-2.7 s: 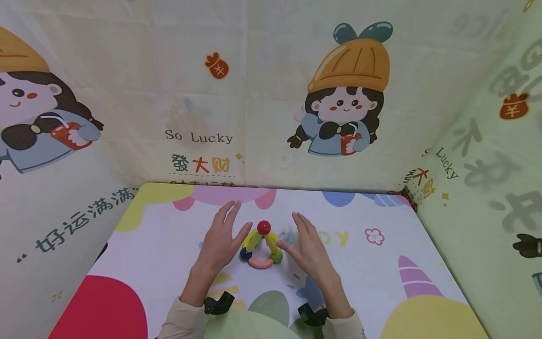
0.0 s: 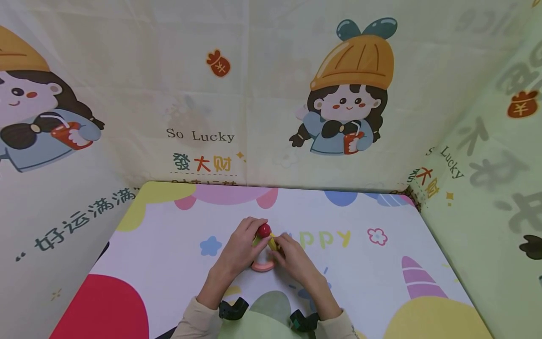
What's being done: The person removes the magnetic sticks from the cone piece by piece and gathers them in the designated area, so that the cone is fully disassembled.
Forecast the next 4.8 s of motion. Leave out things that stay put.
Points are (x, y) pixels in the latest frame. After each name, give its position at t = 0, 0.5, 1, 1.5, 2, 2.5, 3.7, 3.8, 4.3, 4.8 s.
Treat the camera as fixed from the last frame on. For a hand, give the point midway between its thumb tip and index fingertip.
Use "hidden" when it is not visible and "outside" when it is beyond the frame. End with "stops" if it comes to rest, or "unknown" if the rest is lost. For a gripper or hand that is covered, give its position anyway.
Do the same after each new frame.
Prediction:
red magnetic ball: (264, 230) (265, 229) (265, 228) (254, 221) (238, 215) (229, 220) (227, 226) stops
left hand: (268, 234) (269, 233) (267, 231) (259, 222) (241, 214) (231, 221) (226, 227) stops

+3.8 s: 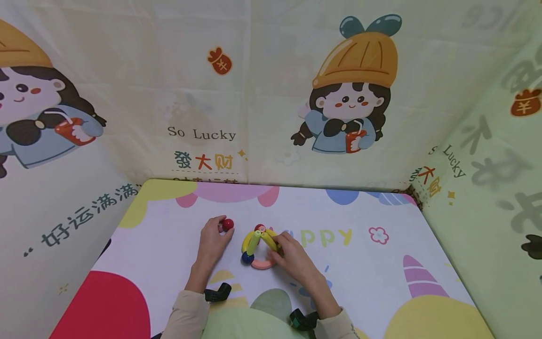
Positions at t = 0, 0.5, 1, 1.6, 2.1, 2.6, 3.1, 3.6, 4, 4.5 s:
straight yellow magnetic stick: (271, 242) (271, 242) (270, 242) (270, 241) (268, 239) (269, 241) (270, 242) (272, 238) (276, 241) (289, 245)
left hand: (228, 225) (228, 224) (228, 221) (238, 221) (258, 234) (257, 237) (256, 240) stops
right hand: (268, 251) (269, 250) (268, 247) (264, 238) (257, 237) (259, 243) (260, 247) (266, 249) (274, 249) (287, 249)

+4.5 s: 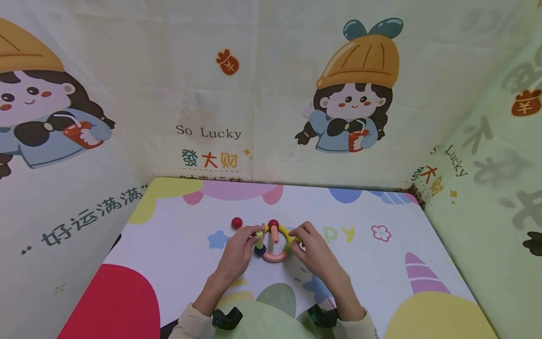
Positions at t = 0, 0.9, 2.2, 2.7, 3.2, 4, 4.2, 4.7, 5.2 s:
straight yellow magnetic stick: (294, 240) (308, 250) stops
straight light green magnetic stick: (259, 240) (245, 249) (242, 258) stops
left hand: (260, 236) (240, 253) (236, 263) (257, 249) (284, 248) (296, 254) stops
right hand: (291, 243) (308, 255) (309, 261) (303, 257) (297, 255) (298, 258) stops

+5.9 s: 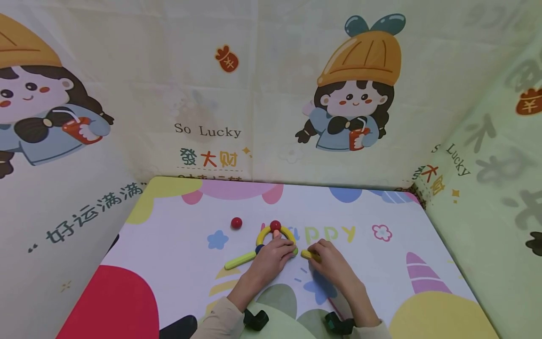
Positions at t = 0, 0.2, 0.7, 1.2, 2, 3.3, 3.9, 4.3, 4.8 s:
straight yellow magnetic stick: (312, 256) (312, 252) (314, 227) (316, 211) (316, 207) (321, 209) stops
straight light green magnetic stick: (240, 260) (240, 260) (240, 260) (240, 260) (240, 260) hidden hidden (249, 272) (280, 290)
straight pink magnetic stick: (277, 234) (277, 234) (277, 234) (277, 234) (277, 234) (277, 234) (279, 247) stops
left hand: (296, 254) (296, 254) (296, 254) (296, 255) (296, 255) (277, 228) (276, 229) (275, 231) (268, 239)
right hand: (310, 259) (310, 255) (313, 230) (316, 213) (316, 208) (283, 234) (277, 243) stops

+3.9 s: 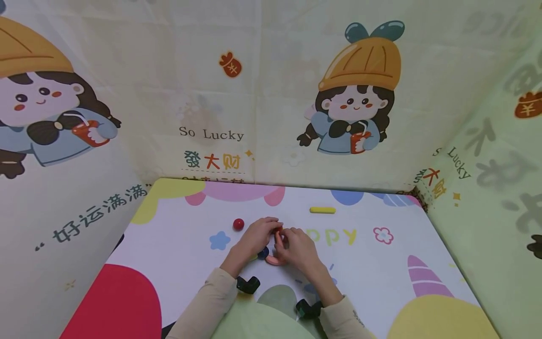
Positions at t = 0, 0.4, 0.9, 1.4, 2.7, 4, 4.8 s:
straight light green magnetic stick: hidden (251, 270) (281, 288) (296, 284) stops
straight pink magnetic stick: (279, 240) (280, 240) (277, 239) (276, 240) hidden hidden (308, 243)
left hand: (277, 230) (276, 232) (270, 239) (268, 245) stops
right hand: (278, 244) (280, 244) (277, 242) (279, 242) (270, 246) (295, 239) (305, 250)

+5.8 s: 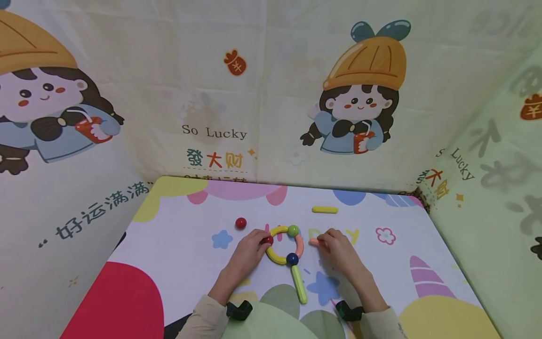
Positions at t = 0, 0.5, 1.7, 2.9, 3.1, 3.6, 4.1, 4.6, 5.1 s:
straight light green magnetic stick: (299, 284) (299, 284) (299, 284) (299, 284) (299, 284) (299, 284) (299, 286) (300, 270) (303, 259)
straight pink magnetic stick: (317, 243) (320, 226) (320, 216) (326, 216) stops
right hand: (319, 246) (323, 229) (320, 218) (314, 225) (311, 232) (295, 259) (293, 273) (296, 272) (299, 262)

